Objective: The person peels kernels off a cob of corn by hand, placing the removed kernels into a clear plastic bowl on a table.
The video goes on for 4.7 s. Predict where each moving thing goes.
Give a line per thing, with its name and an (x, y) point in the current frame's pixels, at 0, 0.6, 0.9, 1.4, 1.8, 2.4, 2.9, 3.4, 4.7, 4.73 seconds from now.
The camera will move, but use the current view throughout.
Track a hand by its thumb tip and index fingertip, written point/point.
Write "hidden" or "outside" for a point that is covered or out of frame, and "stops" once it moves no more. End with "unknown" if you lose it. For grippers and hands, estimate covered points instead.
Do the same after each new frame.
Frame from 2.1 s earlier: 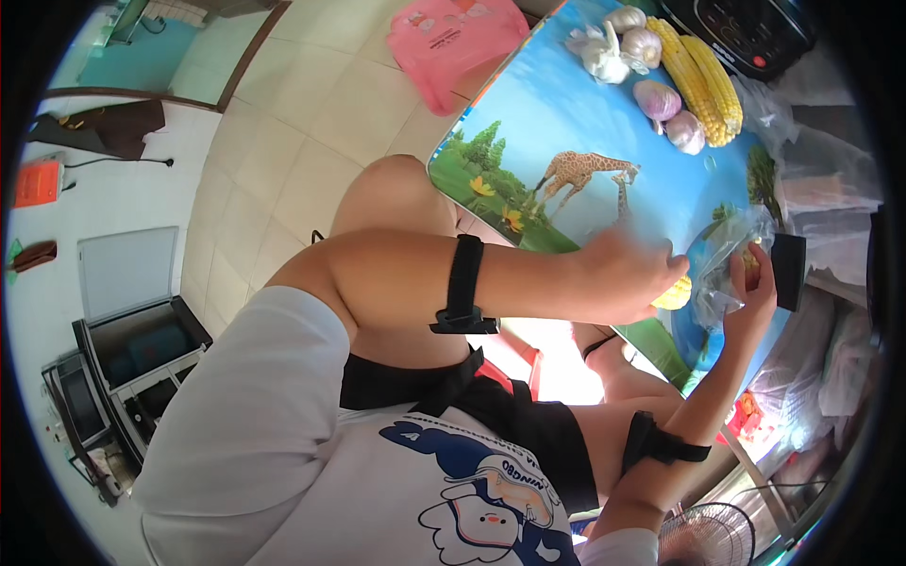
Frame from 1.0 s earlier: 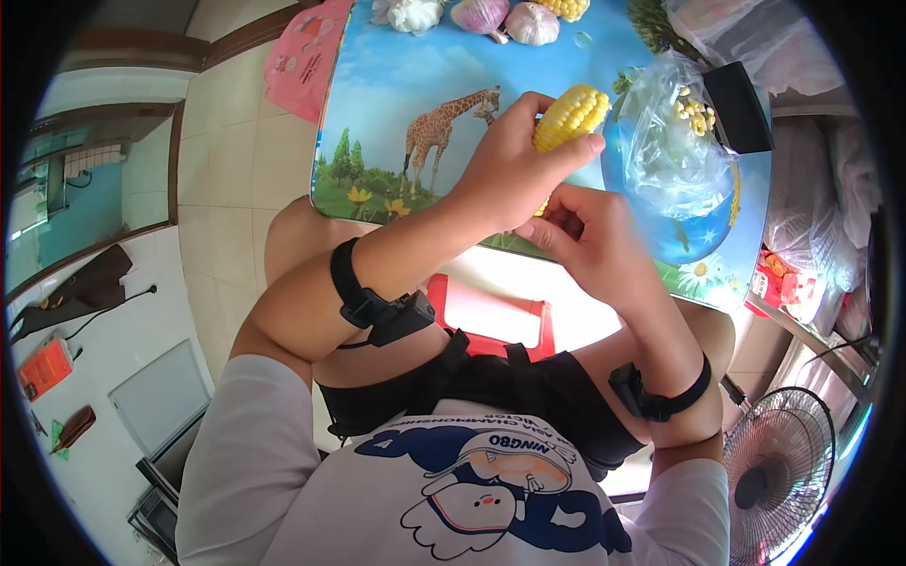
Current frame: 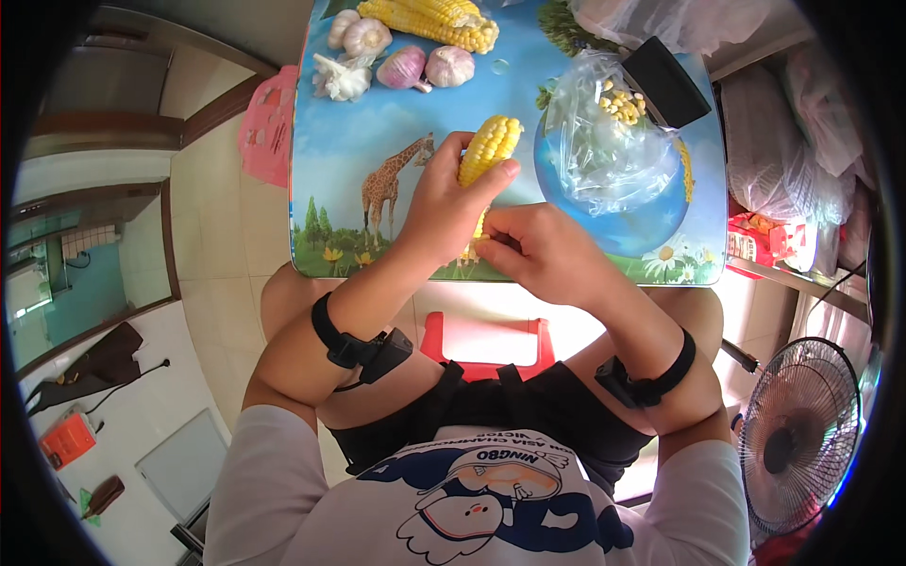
partly shelled yellow corn cob: (483, 167) (484, 169) (486, 168) (489, 169) (494, 161) (493, 159) (496, 160) (492, 143) (476, 189) (478, 189)
left hand: (515, 164)/(496, 154) (510, 171)/(499, 154) (513, 171)/(502, 154) (516, 171)/(502, 157) (521, 166)/(505, 154) (523, 163)/(501, 151) (530, 170)/(503, 154) (524, 154)/(486, 134) (491, 144)/(493, 153) (495, 146)/(496, 154)
right hand: (484, 251)/(500, 247) (641, 103)/(634, 113) (632, 135)/(636, 131) (575, 167)/(569, 138) (526, 202)/(547, 202) (478, 246)/(500, 252) (484, 245)/(499, 250) (486, 230)/(488, 224) (541, 198)/(533, 195) (564, 177)/(555, 172)

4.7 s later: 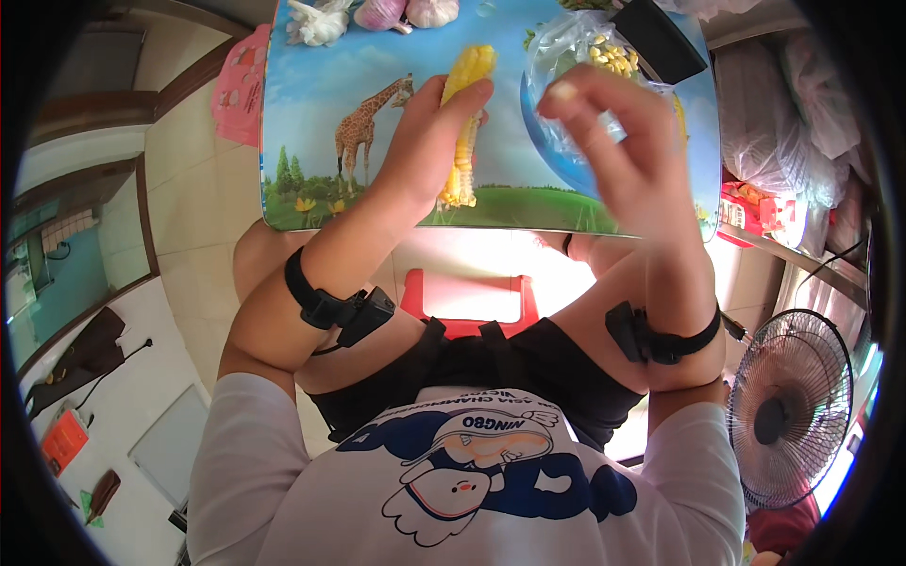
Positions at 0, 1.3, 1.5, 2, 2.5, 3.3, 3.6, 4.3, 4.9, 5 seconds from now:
partly shelled yellow corn cob: (463, 129) (482, 114) (486, 114) (478, 138) (478, 138) (487, 135) stops
left hand: (483, 83)/(483, 94) (510, 103)/(502, 103) (517, 104)/(504, 104) (502, 90)/(495, 104) (503, 93)/(496, 105) stops
right hand: (560, 109)/(549, 106) (472, 191)/(504, 196) (485, 190)/(500, 197) (577, 98)/(578, 90) (606, 78)/(604, 70) (488, 181)/(513, 185) (503, 180)/(514, 183) (615, 63)/(619, 60) (511, 162)/(535, 164) (486, 181)/(521, 183)

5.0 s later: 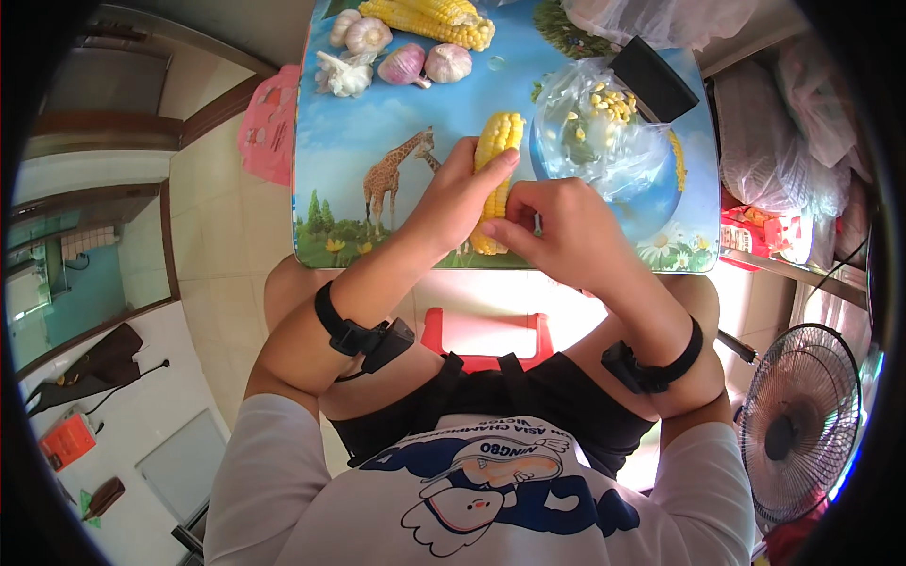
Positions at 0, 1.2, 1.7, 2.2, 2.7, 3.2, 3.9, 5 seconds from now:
left hand: (506, 149)/(508, 152) (497, 145)/(502, 155) (500, 147)/(502, 155) (500, 147)/(503, 155) (500, 147)/(503, 156) (479, 150)/(495, 149) (497, 152)/(502, 153) (492, 149)/(499, 154)
right hand: (497, 227)/(529, 227) (525, 230)/(531, 223) (598, 137)/(603, 134) (599, 160)/(591, 149) (565, 170)/(566, 137) (565, 147)/(586, 136) (503, 212)/(520, 216) (505, 216)/(513, 216)

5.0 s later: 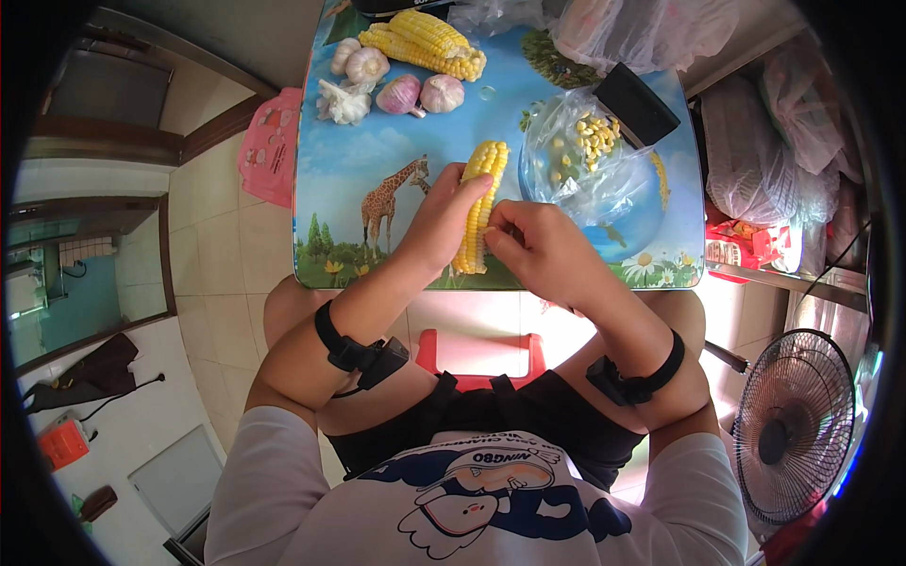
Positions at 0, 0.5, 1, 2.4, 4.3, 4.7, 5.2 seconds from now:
right hand: (494, 239)/(502, 240) (596, 147)/(598, 147) (598, 147)/(598, 146) (480, 235)/(503, 239) (536, 195)/(537, 186) (602, 140)/(589, 143) (607, 154)/(593, 146)

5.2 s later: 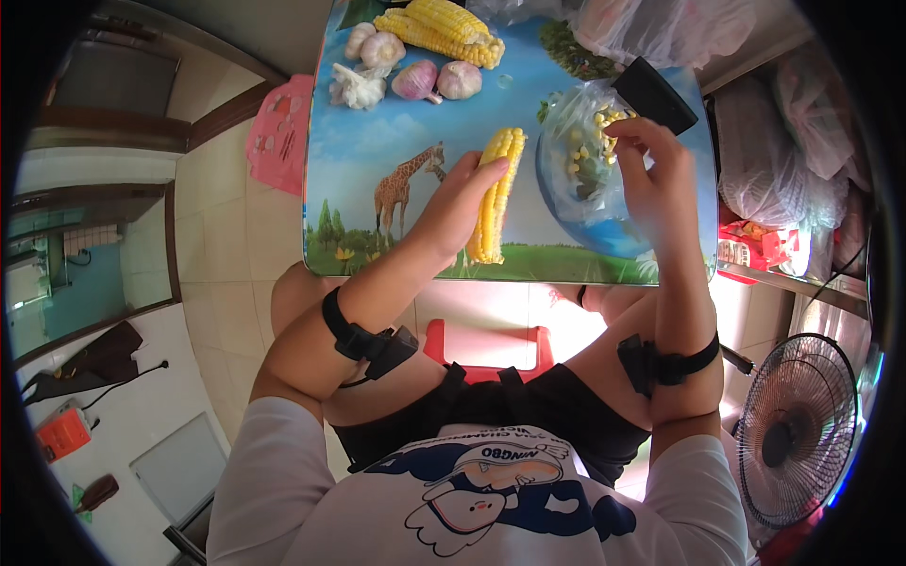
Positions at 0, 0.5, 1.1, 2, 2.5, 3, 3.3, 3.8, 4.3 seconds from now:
left hand: (501, 161)/(506, 170) (515, 175)/(511, 171) (512, 173)/(509, 172) (500, 163)/(509, 170) (504, 166)/(509, 174) (507, 168)/(512, 173) (508, 168)/(513, 171) (509, 168)/(513, 171) (517, 178)/(516, 176)
right hand: (627, 148)/(613, 139) (502, 230)/(525, 238) (516, 226)/(526, 230) (528, 207)/(535, 201) (627, 128)/(612, 130) (617, 159)/(601, 160) (616, 165)/(611, 160) (598, 167)/(604, 160) (497, 233)/(525, 229)

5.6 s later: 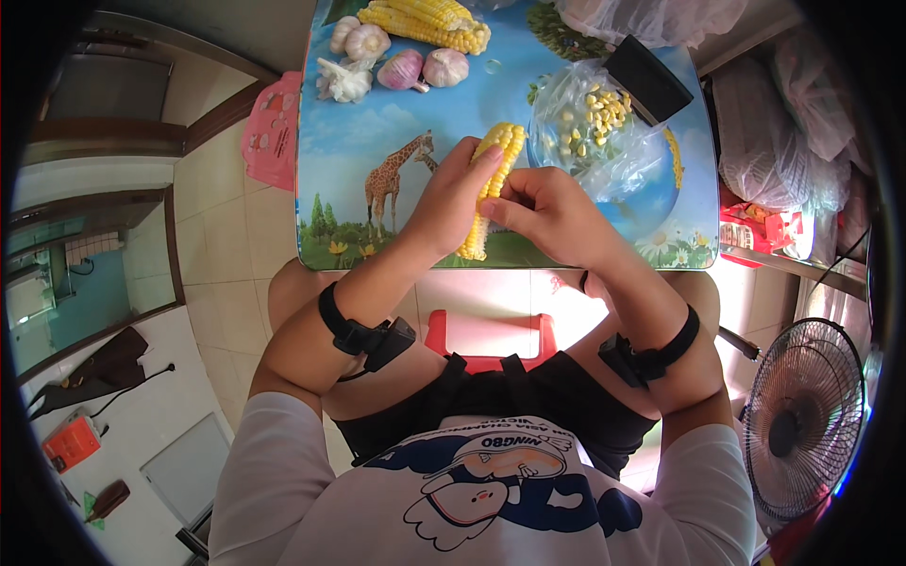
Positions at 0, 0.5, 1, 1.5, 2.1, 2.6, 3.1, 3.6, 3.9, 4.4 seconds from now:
left hand: (493, 148)/(501, 164) (489, 143)/(503, 161) (489, 142)/(501, 161) (496, 146)/(505, 158) (495, 144)/(506, 160) (475, 133)/(498, 154) stops
right hand: (485, 211)/(512, 221) (500, 207)/(511, 211) (600, 118)/(597, 116) (596, 130)/(586, 105) (513, 209)/(519, 187) (501, 199)/(504, 184) (497, 197)/(503, 188) (496, 197)/(503, 190) stops

